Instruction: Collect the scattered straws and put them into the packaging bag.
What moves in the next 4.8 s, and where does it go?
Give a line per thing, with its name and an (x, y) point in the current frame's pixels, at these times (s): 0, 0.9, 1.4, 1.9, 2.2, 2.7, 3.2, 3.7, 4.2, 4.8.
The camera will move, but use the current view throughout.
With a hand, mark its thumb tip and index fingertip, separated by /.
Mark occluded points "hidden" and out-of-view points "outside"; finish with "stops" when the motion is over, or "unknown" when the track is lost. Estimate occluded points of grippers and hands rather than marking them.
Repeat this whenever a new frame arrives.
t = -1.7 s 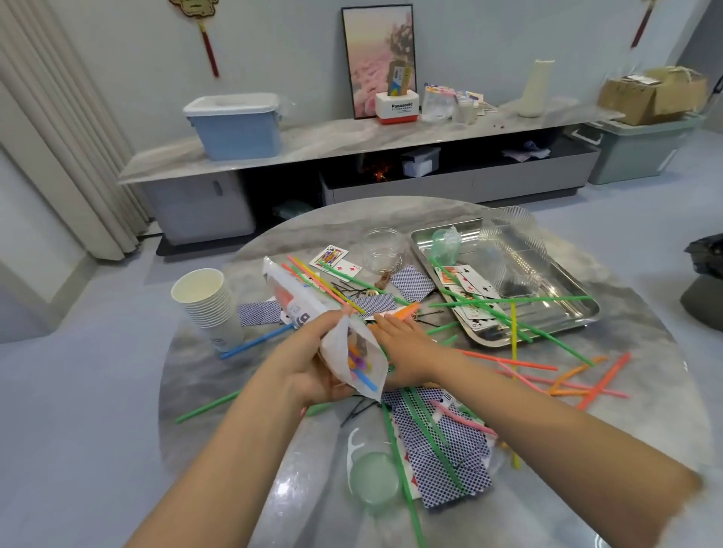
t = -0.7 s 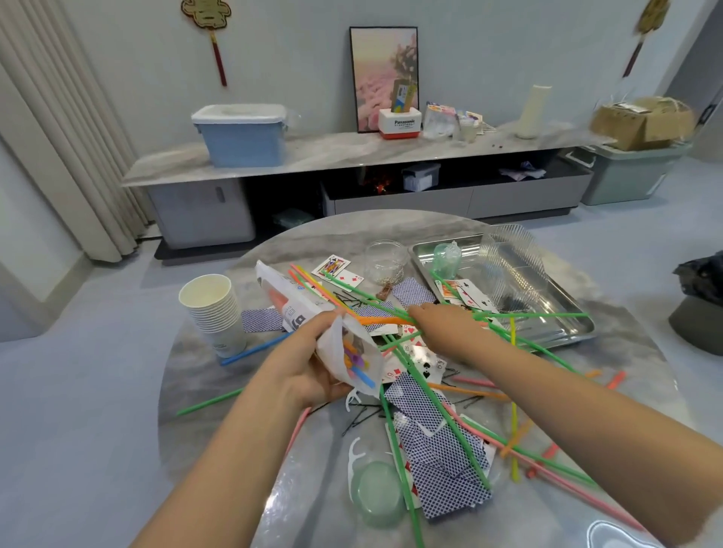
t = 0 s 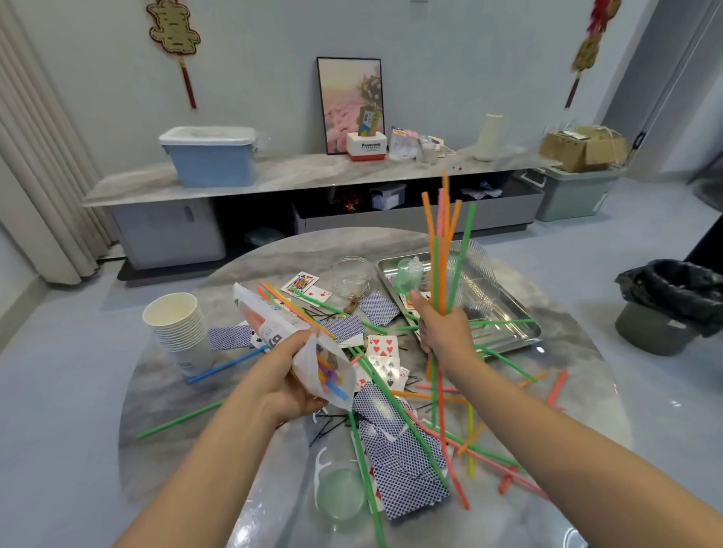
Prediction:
white straw packaging bag: (297, 342) (298, 338) (300, 338) (306, 326) (301, 311) (298, 313) (300, 315) (303, 312) (310, 313) (307, 315)
bunch of orange, red and green straws: (438, 316) (461, 322) (449, 340) (454, 308) (496, 275) (483, 276) (444, 298) (437, 301) (395, 311) (360, 308)
left hand: (328, 331)/(333, 341) (327, 328)/(331, 337) (326, 324)/(334, 333) (328, 302)/(347, 314) (317, 283)/(339, 294) (320, 292)/(334, 301) (317, 285)/(338, 301) (318, 280)/(348, 296) (333, 282)/(366, 293) (331, 282)/(364, 294)
right hand: (410, 291)/(427, 319) (433, 289)/(431, 314) (430, 306)/(428, 328) (443, 286)/(434, 308) (486, 248)/(468, 268) (483, 245)/(466, 265) (434, 269)/(411, 284) (424, 274)/(404, 282) (372, 293)/(392, 258) (381, 305)/(388, 260)

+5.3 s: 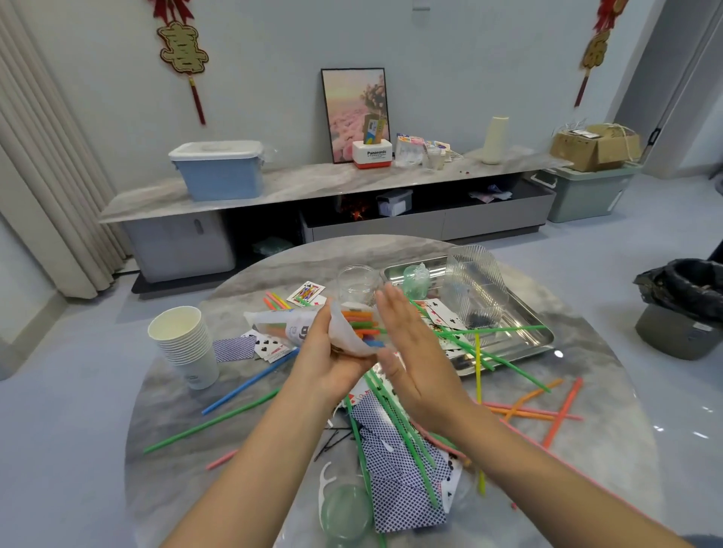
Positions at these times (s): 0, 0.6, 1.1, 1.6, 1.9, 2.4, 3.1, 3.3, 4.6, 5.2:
white straw packaging bag: (314, 328) (358, 347) (357, 344) (355, 343) (348, 338) (329, 326) (315, 321) (317, 321) (322, 331) (328, 335)
bunch of pink, yellow, orange and green straws: (486, 424) (486, 424) (552, 450) (518, 421) (506, 419) (469, 390) (457, 435) (464, 414) (549, 300) (531, 374)
left hand: (337, 295)/(372, 306) (387, 326)/(396, 335) (383, 324)/(392, 331) (379, 322)/(391, 331) (365, 311)/(383, 317) (338, 297)/(360, 305) (323, 290)/(351, 302) (325, 290)/(353, 302) (331, 304)/(357, 313) (337, 307)/(362, 315)
right hand: (377, 339)/(379, 288) (501, 503)/(480, 392) (481, 437)/(476, 393) (474, 411)/(468, 403) (455, 404)/(462, 402) (442, 374)/(441, 376) (417, 404)/(422, 400) (422, 383)/(429, 380) (503, 258)/(483, 275) (461, 320)/(462, 347)

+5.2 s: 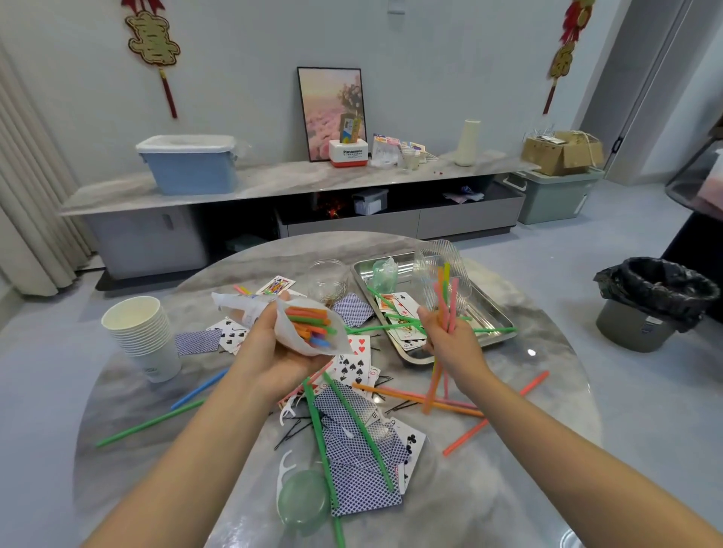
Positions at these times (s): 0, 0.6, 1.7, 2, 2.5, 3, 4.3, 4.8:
white straw packaging bag: (285, 320) (289, 321) (285, 317) (300, 320) (298, 328) (310, 332) (313, 339) (301, 327)
bunch of pink, yellow, orange and green straws: (444, 330) (452, 394) (438, 343) (503, 422) (491, 419) (517, 479) (479, 390) (463, 329)
red straw: (497, 412) (497, 412) (497, 412) (497, 412) (497, 412) (570, 510) (512, 449) (487, 337)
left hand: (293, 292)/(321, 301) (294, 293)/(322, 302) (292, 293)/(318, 300) (310, 297)/(331, 302) (308, 303)/(331, 310) (318, 310)/(334, 312) (330, 305)/(342, 317) (312, 304)/(327, 310)
right hand: (418, 306)/(419, 332) (424, 406)/(430, 393) (406, 348)/(423, 355) (475, 462)/(492, 441) (471, 464)/(472, 448) (523, 533)/(499, 490) (451, 392)/(458, 388) (424, 330)/(430, 320)

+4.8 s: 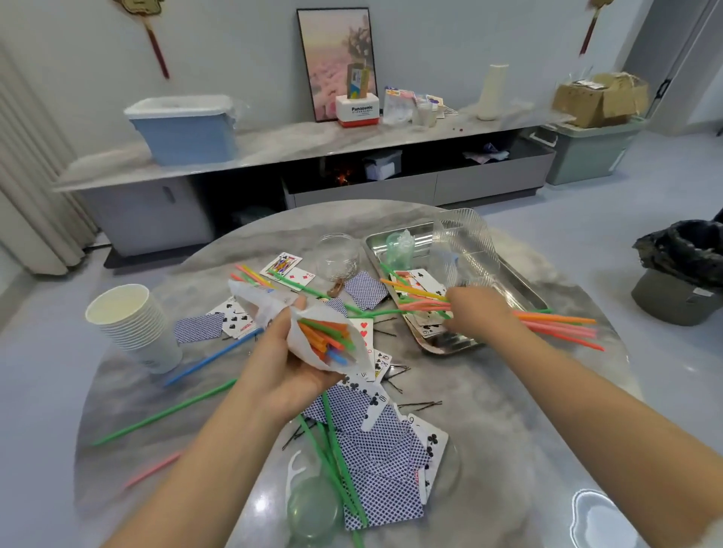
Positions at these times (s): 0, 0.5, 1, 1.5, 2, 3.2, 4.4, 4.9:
white straw packaging bag: (303, 325) (301, 325) (303, 327) (295, 327) (293, 332) (305, 311) (298, 319) (295, 321)
bunch of pink, yellow, orange and green straws: (491, 314) (476, 310) (471, 309) (438, 270) (512, 299) (520, 282) (529, 302) (495, 289)
left hand: (314, 298)/(333, 302) (312, 295)/(335, 301) (316, 296)/(336, 299) (304, 295)/(326, 303) (305, 303)/(322, 305) (313, 271)/(347, 286) (322, 285)/(341, 297) (327, 286)/(362, 304)
right hand: (446, 315)/(453, 304) (436, 317)/(448, 304) (437, 316)/(443, 305) (403, 269)/(434, 287) (478, 270)/(479, 286) (529, 218)/(547, 222) (525, 242)/(522, 283) (545, 220)/(535, 261)

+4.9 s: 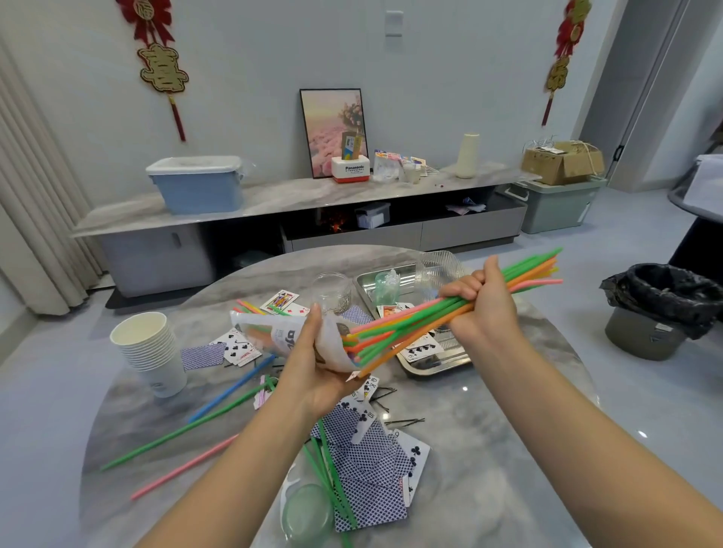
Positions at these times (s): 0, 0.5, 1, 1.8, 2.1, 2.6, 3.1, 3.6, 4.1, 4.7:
white straw packaging bag: (296, 336) (314, 335) (298, 332) (312, 335) (309, 328) (316, 328) (309, 325) (316, 319) (297, 326) (290, 331)
bunch of pink, yellow, orange and green straws: (458, 306) (469, 289) (484, 265) (480, 267) (472, 282) (448, 285) (423, 287) (422, 300) (402, 312) (379, 325)
left hand: (324, 304)/(352, 324) (334, 302)/(362, 318) (317, 295)/(341, 313) (335, 302)/(360, 316) (316, 293)/(356, 310) (323, 294)/(366, 305) (324, 300)/(354, 305) (323, 291)/(370, 298) (305, 292)/(341, 303) (307, 298)/(332, 311)
right hand: (491, 253)/(484, 282) (511, 235)/(491, 266) (470, 213)/(461, 272) (488, 205)/(469, 262) (473, 227)/(457, 282) (426, 236)/(410, 295) (377, 278)/(373, 291) (359, 312)/(359, 306) (392, 275)/(401, 253) (448, 277)/(455, 256)

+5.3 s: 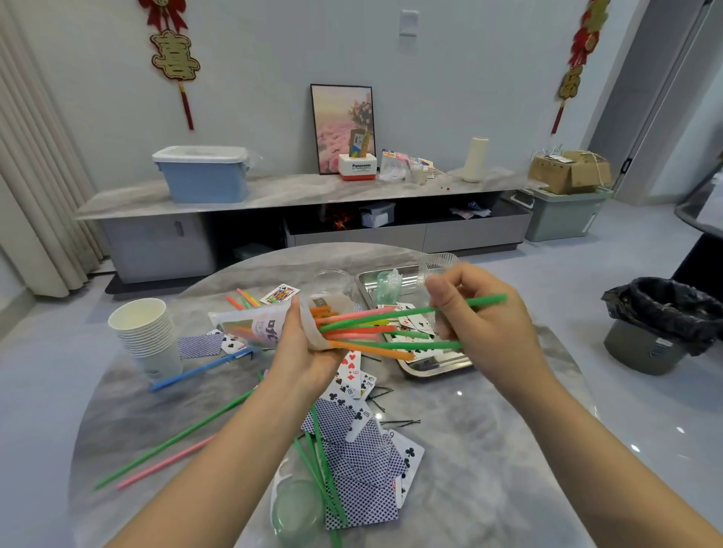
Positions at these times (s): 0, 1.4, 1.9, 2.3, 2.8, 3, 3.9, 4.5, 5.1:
white straw packaging bag: (287, 323) (295, 323) (312, 327) (310, 325) (331, 309) (358, 307) (269, 252) (236, 259) (235, 255)
bunch of pink, yellow, orange and green straws: (378, 328) (364, 334) (354, 324) (345, 325) (343, 312) (364, 312) hidden hidden hidden
small bunch of red, orange, yellow and green straws: (244, 301) (244, 301) (244, 301) (244, 301) (244, 301) (244, 301) (244, 301) (251, 296) (250, 317)
left hand: (301, 292)/(333, 302) (309, 291)/(343, 300) (332, 296)/(369, 307) (322, 293)/(362, 302) (319, 277)/(368, 282) (343, 278)/(392, 285) (266, 241)/(285, 245) (227, 247)/(244, 254) (227, 244)/(244, 250)
right hand: (419, 270)/(427, 304) (393, 300)/(368, 281) (358, 322)/(353, 296) (348, 341)/(364, 281) (368, 324)/(362, 279) (383, 292)/(370, 266) (325, 281)/(319, 278) (283, 319)/(284, 311) (259, 348)/(265, 342)

